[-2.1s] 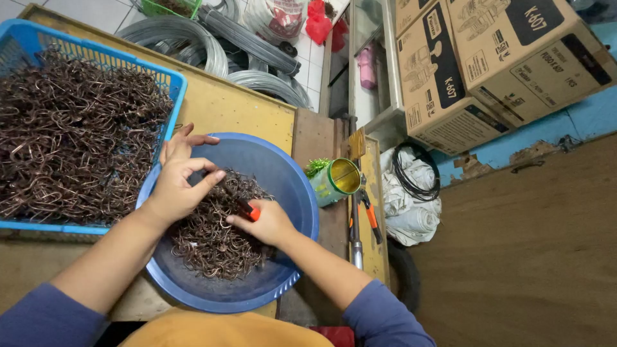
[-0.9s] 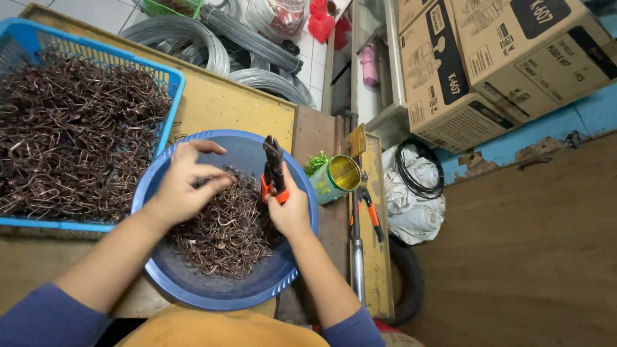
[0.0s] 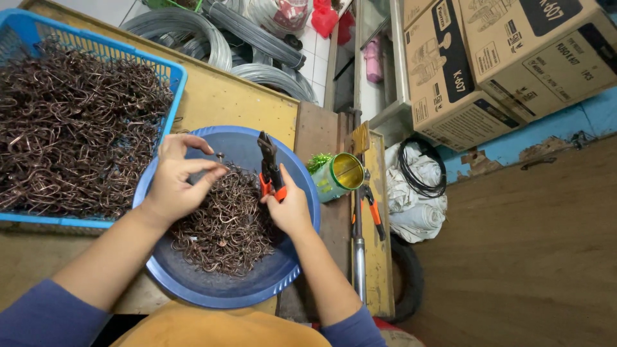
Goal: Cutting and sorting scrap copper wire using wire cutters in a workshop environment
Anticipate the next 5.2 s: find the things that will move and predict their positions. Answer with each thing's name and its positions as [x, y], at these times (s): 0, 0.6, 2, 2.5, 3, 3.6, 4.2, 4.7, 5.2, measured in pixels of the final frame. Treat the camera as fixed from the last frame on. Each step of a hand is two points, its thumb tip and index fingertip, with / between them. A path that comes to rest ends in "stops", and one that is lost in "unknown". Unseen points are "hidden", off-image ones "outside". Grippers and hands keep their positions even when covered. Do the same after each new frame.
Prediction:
orange and black wire cutters: [271, 172] [273, 171] [259, 181] [256, 182] stops
bent copper wire piece: [223, 162] [232, 170] [213, 163] [212, 163] [210, 162] [210, 162] [216, 162] [214, 159] [210, 157]
left hand: [224, 171]/[222, 170] [234, 181]/[230, 179] [197, 155]/[207, 165] [199, 157]/[208, 167] [196, 153]/[205, 160] [197, 154]/[205, 164] [205, 158]/[211, 167] [199, 153]/[208, 163] [195, 150]/[204, 159]
right hand: [271, 199]/[280, 167] [263, 202]/[264, 175] [269, 206]/[277, 172] [272, 209]/[283, 172] [269, 207]/[283, 172] [262, 208]/[279, 174] [249, 205]/[273, 182] [263, 206]/[275, 176] [258, 204]/[265, 187]

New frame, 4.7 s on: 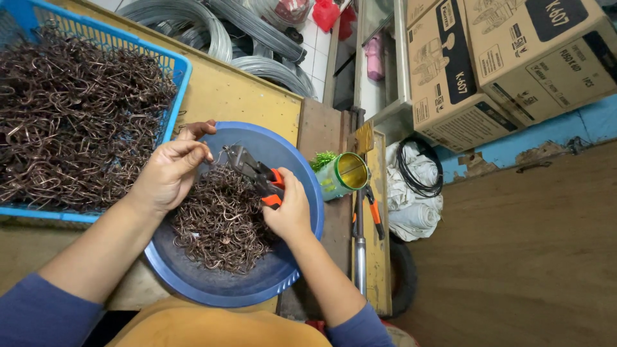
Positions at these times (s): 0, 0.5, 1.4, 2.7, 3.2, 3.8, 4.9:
left hand: [204, 149]/[213, 159] [200, 146]/[209, 156] [209, 152]/[216, 160] [218, 163]/[223, 169] [214, 157]/[221, 165] [219, 160]/[224, 165] [214, 151]/[219, 160]
right hand: [265, 203]/[278, 173] [260, 202]/[268, 184] [262, 200]/[272, 177] [266, 205]/[275, 180] [265, 207]/[278, 178] [266, 205]/[282, 177] [259, 208]/[265, 197]

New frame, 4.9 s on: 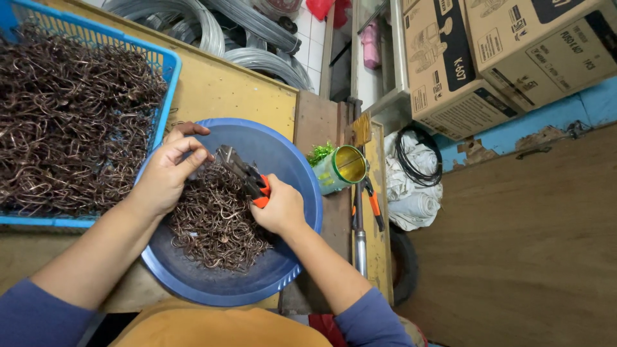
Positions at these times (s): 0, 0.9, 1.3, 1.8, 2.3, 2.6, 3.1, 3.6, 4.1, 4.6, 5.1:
orange and black wire cutters: [248, 177] [277, 175] [290, 172] [272, 167] [283, 161] [270, 167] [253, 168] [264, 161] [258, 166] stops
bent copper wire piece: hidden hidden hidden hidden hidden hidden hidden hidden [108, 131] [205, 159] [227, 171]
left hand: [206, 148]/[212, 157] [207, 149]/[212, 156] [254, 217]/[259, 185] [123, 137]/[88, 109] [136, 168]/[105, 154] [137, 171]/[131, 162] [138, 167]/[140, 162] [138, 167]/[128, 164] [106, 131]/[98, 109] [205, 147]/[206, 138] [227, 167]/[227, 162]
right hand: [256, 204]/[262, 192] [267, 192]/[271, 186] [273, 186]/[277, 167] [267, 190]/[263, 187] [275, 183]/[287, 153] [268, 189]/[279, 152] [242, 209]/[247, 200] [255, 189]/[274, 203] [257, 183]/[274, 204] [257, 185]/[266, 202] [256, 184]/[264, 201]

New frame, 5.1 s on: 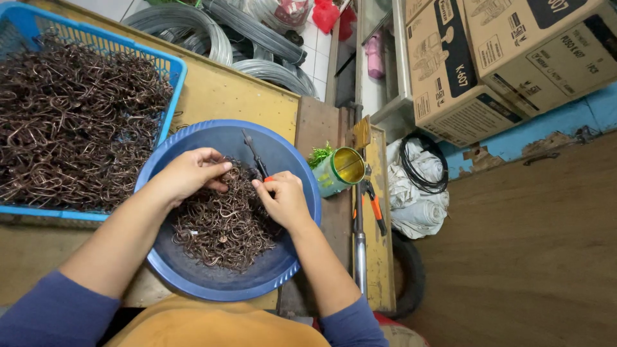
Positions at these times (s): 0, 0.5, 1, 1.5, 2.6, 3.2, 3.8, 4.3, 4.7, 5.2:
orange and black wire cutters: [260, 167] [260, 168] [257, 170] [262, 174] [247, 183] stops
bent copper wire piece: [229, 171] [225, 184] [227, 189] [238, 183] [230, 162] stops
left hand: [230, 166]/[229, 162] [223, 189]/[224, 186] [225, 193]/[225, 193] [237, 191]/[237, 186] [231, 169]/[227, 169] [234, 166]/[226, 168] [234, 165]/[230, 166] [235, 167]/[230, 167] [229, 168]/[226, 168] [230, 169]/[226, 167]
right hand: [257, 184]/[265, 201] [256, 185]/[266, 203] [251, 188]/[258, 199] [262, 193]/[270, 186] [243, 203]/[245, 175] [245, 210]/[245, 183] [244, 209]/[243, 182] [243, 205]/[245, 177] [236, 221]/[251, 204] [251, 219]/[246, 212]

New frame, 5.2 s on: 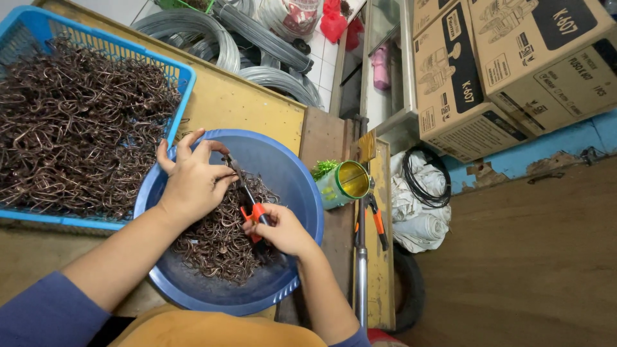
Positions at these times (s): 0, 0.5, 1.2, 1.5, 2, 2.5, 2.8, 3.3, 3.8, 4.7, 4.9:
bent copper wire piece: [234, 171] [238, 165] [238, 166] [240, 167] [241, 169] [243, 171] [242, 169] [241, 168] [239, 172] [243, 180] [242, 180]
left hand: [234, 178]/[230, 176] [239, 172]/[235, 175] [240, 175]/[237, 176] [241, 174]/[238, 175] [245, 176]/[241, 175] [244, 176]/[240, 178] [240, 176]/[239, 178] [237, 174]/[237, 176] [237, 174]/[235, 178] [243, 183]/[241, 185] [244, 181]/[241, 184]
right hand: [253, 230]/[248, 223] [253, 222]/[250, 221] [252, 224]/[248, 224] [248, 219]/[251, 218] [248, 217]/[253, 216] [248, 229]/[239, 203] [242, 225]/[237, 214] [238, 210]/[242, 205] [242, 207]/[242, 216] [232, 214]/[242, 219] [232, 213]/[244, 221]

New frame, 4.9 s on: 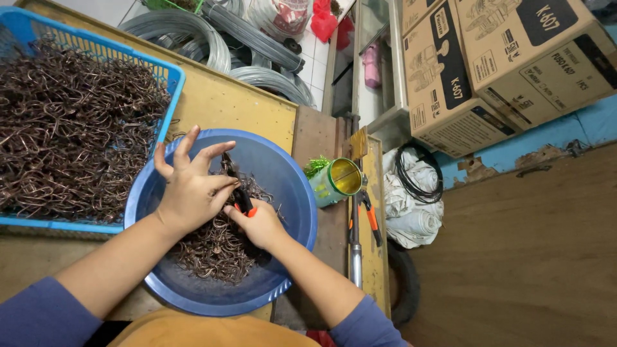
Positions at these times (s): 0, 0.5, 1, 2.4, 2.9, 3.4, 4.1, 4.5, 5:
orange and black wire cutters: [240, 196] [244, 187] [270, 182] [271, 184] [269, 185] [270, 184] [269, 185] [271, 186] [242, 203]
bent copper wire piece: hidden hidden hidden hidden hidden hidden [149, 136] [239, 187] [236, 179]
left hand: [236, 180]/[233, 183] [232, 178]/[230, 179] [245, 200]/[244, 166] [77, 139]/[74, 130] [85, 148]/[68, 137] [84, 123]/[76, 115] [147, 137]/[141, 122] [238, 191]/[236, 186] [229, 183]/[231, 178]
right hand: [225, 212]/[237, 220] [232, 208]/[239, 207] [262, 207]/[259, 197] [263, 208]/[255, 186] [264, 209]/[255, 189] [265, 212]/[255, 197] [265, 211]/[255, 197] [264, 214]/[258, 205] [246, 233]/[244, 228]

